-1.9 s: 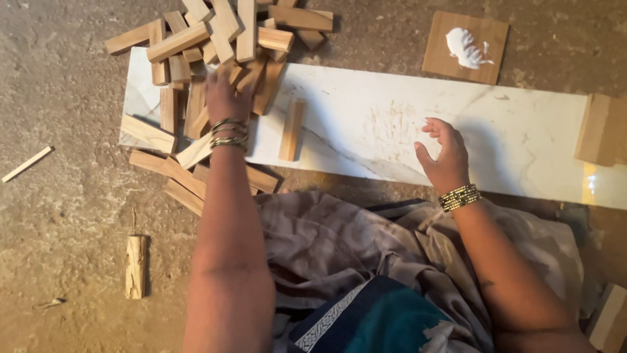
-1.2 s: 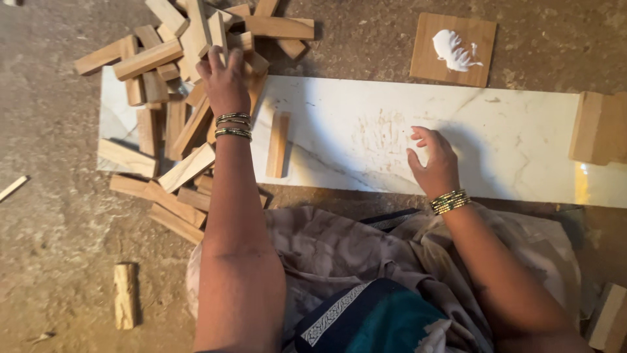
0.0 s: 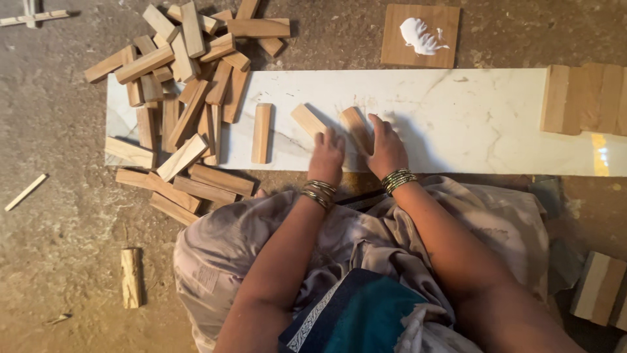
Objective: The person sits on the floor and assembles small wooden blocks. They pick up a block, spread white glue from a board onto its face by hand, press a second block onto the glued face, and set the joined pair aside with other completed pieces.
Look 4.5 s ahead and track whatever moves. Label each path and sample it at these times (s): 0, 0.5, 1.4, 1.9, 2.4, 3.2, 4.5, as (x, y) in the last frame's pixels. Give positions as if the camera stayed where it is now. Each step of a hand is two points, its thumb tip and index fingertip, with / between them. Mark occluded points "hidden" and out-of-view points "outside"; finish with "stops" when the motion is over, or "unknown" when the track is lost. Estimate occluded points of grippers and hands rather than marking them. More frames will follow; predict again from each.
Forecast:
pale wooden block: (315, 128) (330, 134) (357, 136) (357, 135) (358, 135) (346, 140) (357, 165)
reddish-brown striped wooden block: (358, 130) (366, 119) stops
left hand: (332, 157)/(339, 139) (341, 171)/(305, 110) (357, 176)/(341, 109) (359, 177)/(341, 109) (361, 177)/(342, 110) (348, 149)/(324, 111) (353, 145)/(329, 126)
right hand: (366, 151)/(372, 116) (366, 142)/(379, 108) (377, 138)/(384, 113) (376, 138)/(383, 112) (376, 138)/(383, 111) (432, 105)/(427, 81) (447, 52)/(446, 18)

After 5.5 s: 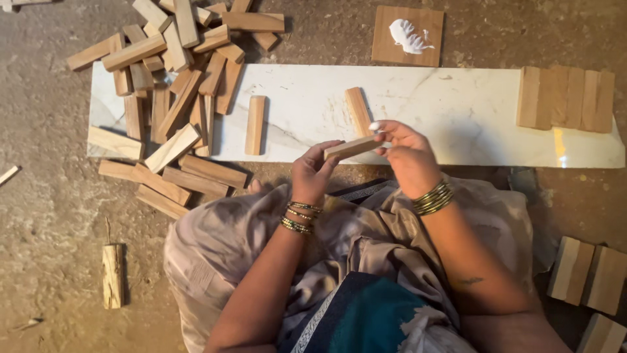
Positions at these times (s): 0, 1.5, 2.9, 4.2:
pale wooden block: (354, 148) (365, 118) (362, 122) (368, 121)
left hand: (340, 156)/(339, 141) (346, 142)/(347, 123) (344, 142)/(344, 125) (352, 136)/(351, 123)
right hand: (387, 151)/(376, 128) (383, 146)/(357, 119) (395, 130)/(371, 112) (425, 72)/(417, 50)

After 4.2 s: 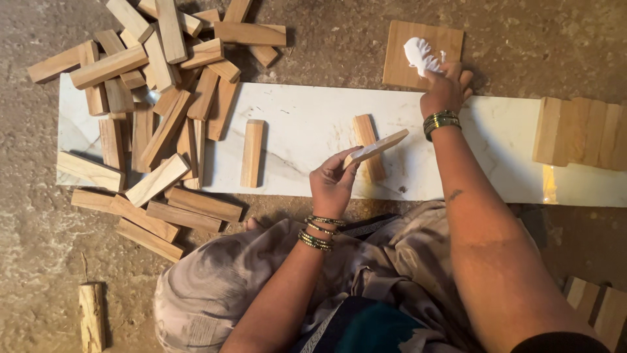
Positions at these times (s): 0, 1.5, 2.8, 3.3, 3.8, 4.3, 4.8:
right hand: (436, 89)/(429, 65) (433, 162)/(410, 129) (436, 162)/(413, 128) (408, 178)/(381, 150) (421, 168)/(392, 140) (420, 170)/(392, 142) (387, 179)/(367, 156)

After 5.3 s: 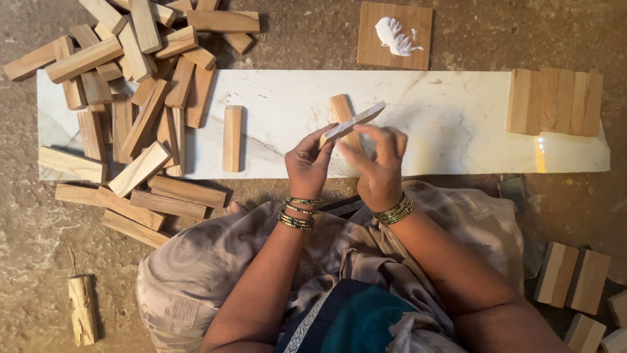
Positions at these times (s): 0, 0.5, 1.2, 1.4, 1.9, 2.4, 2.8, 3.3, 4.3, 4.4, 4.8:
pale wooden block: (353, 122) (350, 121) (322, 131) (332, 128) (331, 120) (330, 121) (326, 120) (311, 142) (318, 144) (319, 145) (325, 139)
left hand: (331, 143)/(330, 126) (330, 141)/(325, 125) (297, 123)/(292, 115) (307, 126)/(301, 116) (301, 125)/(296, 117) (298, 126)/(292, 117) (292, 125)/(287, 116) (290, 121)/(286, 112) (319, 184)/(303, 115) (318, 186)/(305, 117) (325, 180)/(310, 110)
right hand: (362, 154)/(337, 138) (366, 150)/(344, 123) (380, 158)/(370, 128) (376, 165)/(361, 117) (374, 155)/(383, 101) (370, 150)/(377, 103) (374, 151)/(372, 112) (371, 134)/(388, 100) (350, 141)/(363, 104) stops

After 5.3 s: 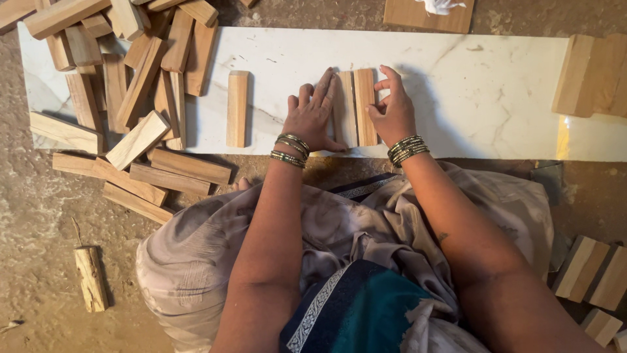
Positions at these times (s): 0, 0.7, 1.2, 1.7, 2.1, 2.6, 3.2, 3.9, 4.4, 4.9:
pale wooden block: (344, 110) (343, 109) (344, 109) (345, 108) (346, 109) (346, 107) (358, 101) (357, 102) (353, 101) (363, 124)
left hand: (340, 157)/(330, 76) (340, 157)/(329, 76) (341, 159)/(332, 77) (345, 159)/(336, 77) (345, 159)/(335, 76) (346, 156)/(337, 73) (361, 146)/(349, 65) (361, 146)/(348, 65) (332, 82)/(312, 32) (342, 148)/(335, 80)
right hand: (369, 108)/(383, 68) (366, 109)/(379, 67) (367, 108)/(377, 67) (368, 108)/(379, 67) (368, 108)/(378, 66) (369, 106)/(379, 64) (386, 94)/(364, 73) (385, 136)/(367, 126) (357, 120)/(393, 71) (378, 140)/(375, 78)

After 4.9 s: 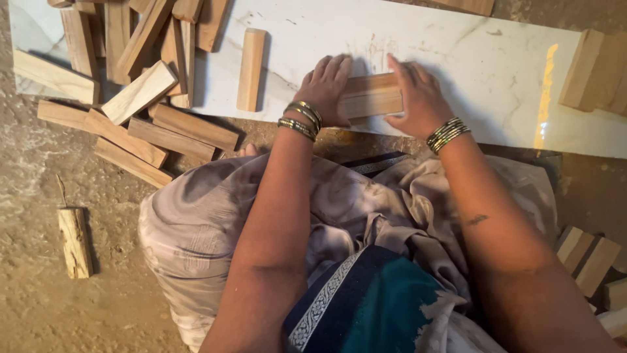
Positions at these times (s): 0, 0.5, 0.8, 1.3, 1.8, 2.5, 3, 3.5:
pale wooden block: (372, 104) (366, 106) (368, 106) (367, 106) (364, 106) (366, 106) (364, 106) (347, 110)
reddish-brown striped wooden block: (371, 84) (365, 86) (365, 86) (366, 87) (362, 86) (365, 87) (365, 87) (345, 91)
left hand: (348, 128)/(348, 56) (342, 125)/(340, 80) (341, 118)/(341, 85) (342, 118)/(341, 83) (348, 115)/(353, 87) (356, 116)/(354, 80) (355, 118)/(348, 96) (326, 107)/(322, 68)
right hand: (385, 122)/(390, 57) (378, 118)/(377, 60) (377, 117)/(381, 68) (378, 117)/(379, 75) (372, 116)/(368, 65) (374, 114)/(375, 79) (371, 118)/(369, 75) (366, 122)/(352, 64)

